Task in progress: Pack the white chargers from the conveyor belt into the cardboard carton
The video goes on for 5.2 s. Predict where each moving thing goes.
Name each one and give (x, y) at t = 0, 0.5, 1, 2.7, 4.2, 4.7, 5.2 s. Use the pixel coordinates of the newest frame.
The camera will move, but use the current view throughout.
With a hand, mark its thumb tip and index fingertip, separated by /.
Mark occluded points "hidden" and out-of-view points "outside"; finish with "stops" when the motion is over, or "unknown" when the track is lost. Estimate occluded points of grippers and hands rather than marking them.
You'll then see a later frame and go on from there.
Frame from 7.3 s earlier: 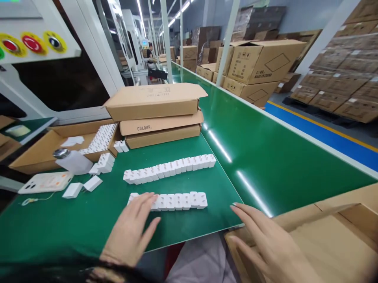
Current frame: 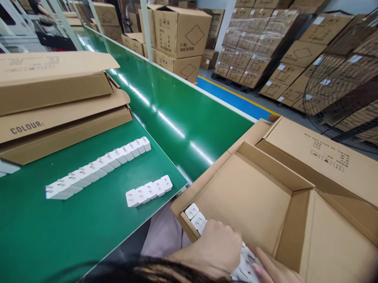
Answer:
short row of white chargers: (149, 191) (149, 191) (150, 192) (233, 226) hidden hidden hidden
left hand: (237, 251)/(240, 249) (122, 232)/(139, 220) (125, 219)/(137, 202) (117, 214)/(126, 209) (117, 213)/(124, 210) (139, 209)/(145, 207) (39, 227)/(49, 219)

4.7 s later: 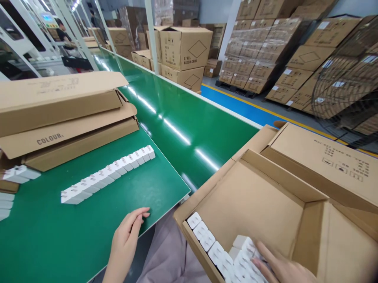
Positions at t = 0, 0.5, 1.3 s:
left hand: (143, 215)/(149, 214) (55, 228)/(62, 222) (85, 200)/(91, 189)

